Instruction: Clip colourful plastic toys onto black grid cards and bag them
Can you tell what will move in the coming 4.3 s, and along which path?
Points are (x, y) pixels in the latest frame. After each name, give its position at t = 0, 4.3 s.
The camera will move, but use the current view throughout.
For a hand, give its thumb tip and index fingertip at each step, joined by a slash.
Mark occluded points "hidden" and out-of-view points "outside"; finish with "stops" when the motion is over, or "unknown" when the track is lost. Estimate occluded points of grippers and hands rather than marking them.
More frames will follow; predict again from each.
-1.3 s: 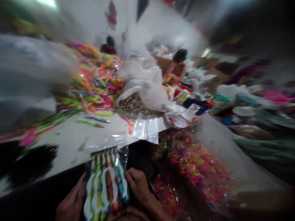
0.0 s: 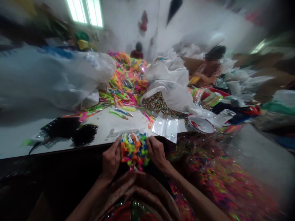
right hand: (147, 136)/(149, 143) (172, 80)/(171, 80)

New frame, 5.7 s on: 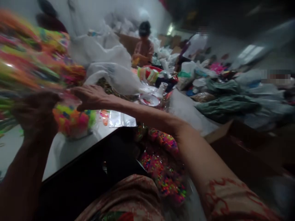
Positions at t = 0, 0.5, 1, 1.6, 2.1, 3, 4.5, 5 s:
clear bag of carded colourful toys: (75, 118) (159, 143) (147, 136) (143, 135) (140, 136) (140, 136) hidden hidden
orange plastic toy: (105, 117) (105, 117) (105, 117) (105, 117) (105, 117) (89, 123) (73, 143) (67, 147)
right hand: (76, 111)/(74, 97) (151, 129)/(162, 132) (149, 131)/(150, 131) (149, 127)/(146, 130) (139, 117)/(142, 119) (89, 120)/(92, 118) (95, 99)/(97, 102) (82, 116)/(83, 117)

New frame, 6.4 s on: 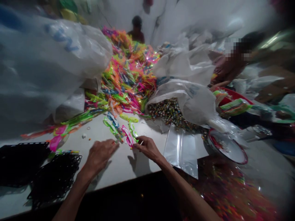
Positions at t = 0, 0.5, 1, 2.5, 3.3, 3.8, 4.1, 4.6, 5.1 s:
orange plastic toy: (104, 146) (96, 135) stops
pink plastic toy: (128, 136) (128, 139) (129, 146) (123, 167) (127, 164) (111, 150) (105, 145) (93, 134) (93, 134)
green plastic toy: (133, 132) (133, 132) (133, 132) (133, 132) (133, 132) (133, 132) (133, 132) (134, 134) (123, 151)
small metallic cylinder with pin: (108, 129) (95, 119) stops
small metallic cylinder with pin: hidden hidden (148, 117) (137, 153) (138, 153) (135, 159) (129, 157) (114, 136) (114, 136)
left hand: (118, 144)/(117, 148) (131, 128)/(127, 133) (131, 133)/(131, 133) (132, 163)/(134, 162) (135, 159)/(136, 160) (137, 159)/(131, 168) (130, 157)/(124, 164) (133, 127)/(131, 129) (134, 131)/(133, 136)
right hand: (132, 146)/(133, 142) (135, 145)/(133, 147) (148, 121)/(147, 121) (138, 156)/(136, 152) (140, 156)/(138, 151) (136, 164)/(134, 159) (131, 160)/(129, 155) (138, 142)/(136, 142) (155, 118)/(151, 119)

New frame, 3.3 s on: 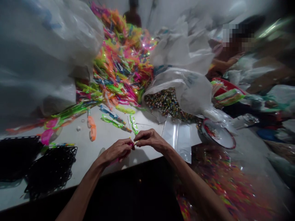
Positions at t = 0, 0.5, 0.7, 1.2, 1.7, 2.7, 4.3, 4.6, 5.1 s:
pink plastic toy: (124, 153) (108, 141) (101, 136) (88, 127) stops
green plastic toy: (134, 125) (134, 125) (134, 125) (131, 126) (120, 143) (121, 155) (93, 144) stops
yellow-green plastic toy: (125, 110) (125, 110) (125, 110) (125, 110) (125, 110) (125, 110) hidden (127, 135) (127, 157)
small metallic cylinder with pin: (135, 143) (132, 149) (127, 147) (111, 128) stops
small metallic cylinder with pin: hidden hidden hidden hidden hidden (138, 137) (106, 126) stops
left hand: (133, 148)/(133, 150) (134, 149)/(129, 157) (128, 147)/(122, 154) (130, 118)/(128, 120) (131, 122)/(130, 127) (134, 144)/(136, 146) unknown
right hand: (138, 146)/(135, 141) (134, 153)/(132, 149) (128, 150)/(126, 145) (135, 133)/(134, 133) (152, 109)/(148, 110) (140, 138)/(137, 136) (151, 109)/(149, 105) (146, 122)/(144, 117) (154, 117)/(154, 119)

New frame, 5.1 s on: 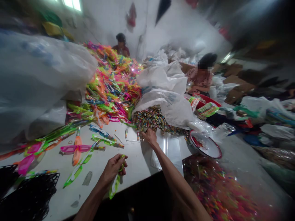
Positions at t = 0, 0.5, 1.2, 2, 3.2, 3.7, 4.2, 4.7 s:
yellow-green plastic toy: (116, 180) (113, 182) (110, 192) (105, 191) hidden (84, 174) stops
small metallic cylinder with pin: (141, 135) (137, 141) (130, 163) (124, 169) hidden hidden hidden hidden
small metallic cylinder with pin: hidden hidden hidden hidden (132, 133) (133, 147) stops
left hand: (126, 156)/(127, 159) (126, 157)/(127, 160) (128, 170)/(129, 173) (124, 167)/(121, 179) (128, 124)/(127, 120) (91, 124)/(88, 121) (116, 122)/(115, 117) (126, 141)/(125, 137)
right hand: (144, 133)/(144, 134) (137, 142)/(136, 142) (133, 161)/(130, 161) (126, 168)/(124, 165) (131, 132)/(131, 133) (133, 147)/(132, 149) stops

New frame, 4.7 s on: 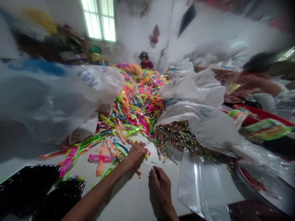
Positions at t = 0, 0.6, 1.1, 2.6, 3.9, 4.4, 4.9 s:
lime green plastic toy: (134, 130) (133, 129) (145, 136) outside hidden (147, 166) (147, 166)
pink plastic toy: hidden (141, 149) (141, 149) (141, 149) (145, 150) (152, 139) (144, 166)
small metallic cylinder with pin: (153, 169) (153, 169) (154, 168) (157, 199) hidden hidden hidden
small metallic cylinder with pin: hidden hidden hidden hidden (158, 149) (169, 159) (171, 175)
left hand: (146, 157)/(146, 152) (134, 133)/(133, 129) (143, 139)/(140, 136) (154, 208)/(152, 214) (147, 150)/(146, 145) (159, 145)/(159, 139) (149, 152)/(148, 145)
right hand: (152, 170)/(152, 168) (153, 170)/(152, 168) (154, 169)/(152, 167) (161, 200)/(156, 197) (159, 151)/(158, 153) (169, 160)/(168, 161) (174, 176)/(170, 175)

